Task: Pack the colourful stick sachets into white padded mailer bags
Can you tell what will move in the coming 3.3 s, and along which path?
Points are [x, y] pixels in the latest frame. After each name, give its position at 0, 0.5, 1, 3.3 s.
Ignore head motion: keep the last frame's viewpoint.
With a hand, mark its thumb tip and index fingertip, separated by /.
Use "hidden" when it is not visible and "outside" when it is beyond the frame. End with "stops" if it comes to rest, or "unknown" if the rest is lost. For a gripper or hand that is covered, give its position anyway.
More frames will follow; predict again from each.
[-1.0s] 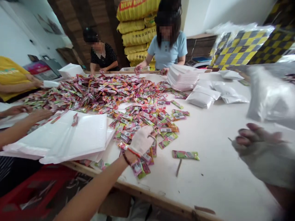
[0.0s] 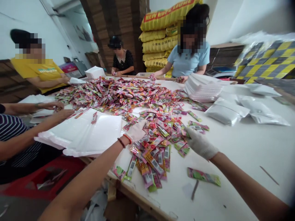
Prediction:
bunch of colourful stick sachets: hidden hidden [157, 132] [178, 123]
left hand: [146, 130]/[148, 127] [139, 138]/[141, 137] [152, 141]/[152, 138] [165, 116]/[165, 112]
right hand: [186, 135]/[182, 134] [165, 123]/[167, 122] [159, 130]/[161, 129] [183, 126]/[185, 127]

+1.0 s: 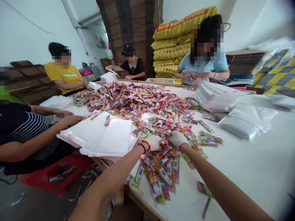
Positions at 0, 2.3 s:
bunch of colourful stick sachets: [166, 140] [188, 133]
left hand: [161, 149]/[161, 146] [175, 125]/[175, 120]
right hand: [168, 139]/[170, 138] [194, 136]/[196, 138]

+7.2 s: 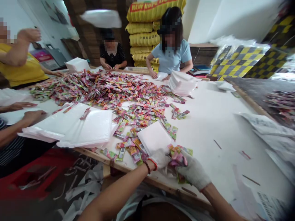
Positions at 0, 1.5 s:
left hand: [170, 155]/[170, 155] [176, 155]/[176, 148]
right hand: [178, 166]/[174, 154] [179, 158]/[176, 151]

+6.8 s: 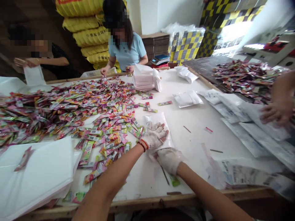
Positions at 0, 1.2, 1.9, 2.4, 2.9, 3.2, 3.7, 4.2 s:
white padded mailer bag: [158, 134] [161, 138] [165, 133] [186, 100] stops
bunch of colourful stick sachets: hidden hidden hidden [115, 125] [119, 130] [128, 157] [129, 149] [137, 155]
left hand: [165, 139]/[167, 132] [164, 161]/[163, 150] [149, 142]/[143, 140] [102, 124]/[95, 123] unknown
right hand: [158, 155]/[157, 154] [181, 158]/[173, 157] [168, 135]/[172, 138] [148, 126]/[150, 119] [121, 129]/[122, 118] [147, 154]/[146, 132] [154, 138]/[152, 126] [168, 158]/[168, 161]

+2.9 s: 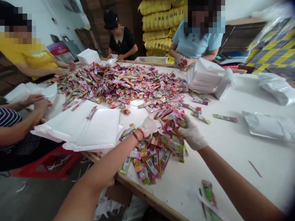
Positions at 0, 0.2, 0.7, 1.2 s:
bunch of colourful stick sachets: [169, 126] [168, 157] [175, 152] [177, 160]
right hand: [174, 127]/[176, 115] [191, 168]/[198, 143] [214, 158]/[213, 141] [218, 189]/[217, 193]

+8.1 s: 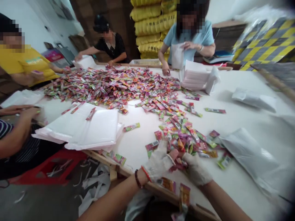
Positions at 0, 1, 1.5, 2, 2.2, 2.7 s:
white padded mailer bag: [98, 128] [98, 128] [97, 127] [149, 140] [150, 141] [147, 141]
bunch of colourful stick sachets: [178, 153] [182, 168] [179, 163] [176, 160] [174, 157] hidden
right hand: [178, 151]/[177, 151] [177, 167]/[174, 158] unknown

